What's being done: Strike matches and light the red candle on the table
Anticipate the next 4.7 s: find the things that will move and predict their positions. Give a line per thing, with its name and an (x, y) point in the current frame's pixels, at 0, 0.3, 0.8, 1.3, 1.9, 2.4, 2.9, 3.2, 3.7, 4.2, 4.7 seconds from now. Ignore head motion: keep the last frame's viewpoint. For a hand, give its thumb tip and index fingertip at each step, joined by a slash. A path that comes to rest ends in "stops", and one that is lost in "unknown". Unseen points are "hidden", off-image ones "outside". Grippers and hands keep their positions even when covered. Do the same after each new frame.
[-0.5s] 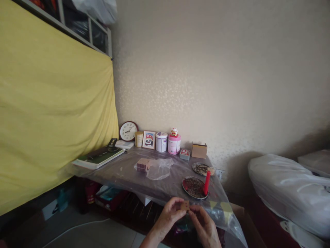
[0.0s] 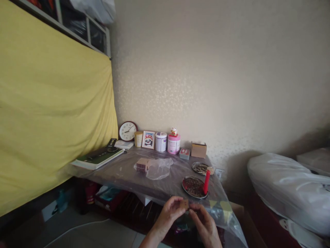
left hand: (185, 208)/(184, 200) (182, 204)/(182, 199) (184, 207)/(184, 205) (184, 209)/(185, 204) (184, 211)/(185, 204) (184, 209)/(184, 205) (185, 212)/(185, 205) (185, 209)/(186, 207) (185, 213)/(186, 206) (184, 209)/(185, 208) (180, 201)/(182, 201)
right hand: (191, 211)/(190, 209) (200, 206)/(198, 202) (195, 208)/(194, 205) (196, 208)/(194, 205) (195, 207)/(194, 206) (195, 208)/(194, 206) (196, 209)/(195, 207) (196, 209)/(194, 208) (196, 208)/(195, 208) (196, 209)/(194, 207) (203, 202)/(201, 202)

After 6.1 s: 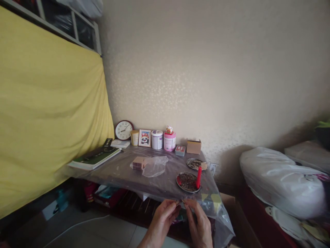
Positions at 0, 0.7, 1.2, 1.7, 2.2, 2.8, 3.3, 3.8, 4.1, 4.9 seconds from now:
small brown matchbox striker: (178, 203) (179, 203) (180, 201) (180, 202) (178, 199) (179, 203) (181, 201) (177, 200) (170, 196) (167, 188)
wooden matchstick: (183, 203) (187, 200) (196, 198) (186, 202) (192, 194) (186, 201) (185, 200) (192, 198) (197, 193) (204, 181)
left hand: (174, 204)/(177, 204) (176, 203)/(179, 203) (175, 203)/(177, 202) (175, 203)/(178, 202) (174, 201)/(176, 200) (176, 203)/(179, 202) (176, 202)/(179, 201) (172, 202)/(174, 200) (167, 197)/(170, 195) (163, 190)/(164, 188)
right hand: (187, 209)/(184, 204) (193, 208)/(189, 204) (200, 202)/(197, 200) (193, 208)/(189, 203) (197, 200)/(194, 198) (192, 205)/(190, 204) (192, 208)/(188, 207) (199, 201)/(196, 200) (204, 199)/(200, 197) (210, 185)/(209, 186)

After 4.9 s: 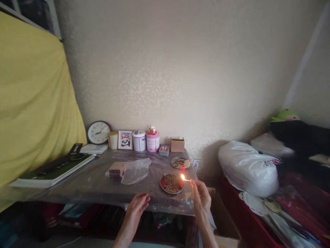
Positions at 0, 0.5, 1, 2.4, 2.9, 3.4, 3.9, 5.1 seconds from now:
wooden matchstick: (187, 180) (187, 174) (189, 168) stops
right hand: (193, 183)/(191, 185) (194, 177)/(191, 178) (195, 169)/(193, 170) (194, 168)/(195, 169) (195, 168)/(196, 169) (195, 168)/(196, 168) (195, 168)/(196, 168) (192, 168)/(192, 170)

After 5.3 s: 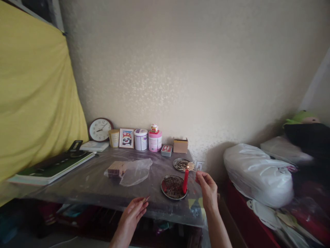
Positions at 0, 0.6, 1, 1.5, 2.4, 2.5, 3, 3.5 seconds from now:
wooden matchstick: (192, 170) (192, 171) (192, 171) (192, 170) (210, 170) (212, 170) (209, 173) (206, 177)
right hand: (197, 173)/(198, 175) (197, 173)/(197, 175) (197, 173)/(197, 175) (197, 173)/(197, 175) (213, 172)/(212, 176) (215, 172)/(214, 175) (214, 178)/(215, 177) (209, 180)/(209, 181)

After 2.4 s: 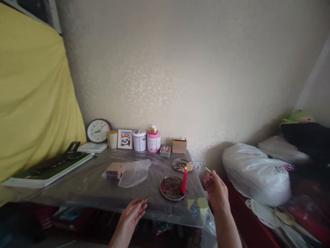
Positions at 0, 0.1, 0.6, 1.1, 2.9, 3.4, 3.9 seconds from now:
small brown matchbox striker: (145, 200) (145, 201) (145, 201) (146, 201) hidden (157, 211) (158, 216)
wooden matchstick: (208, 170) (210, 170) (208, 173) (205, 177) hidden hidden hidden
right hand: (212, 172)/(210, 176) (214, 172)/(212, 175) (212, 177)/(213, 177) (207, 180)/(208, 181) (201, 185)/(198, 186) (161, 218)/(160, 213) (160, 221)/(160, 216)

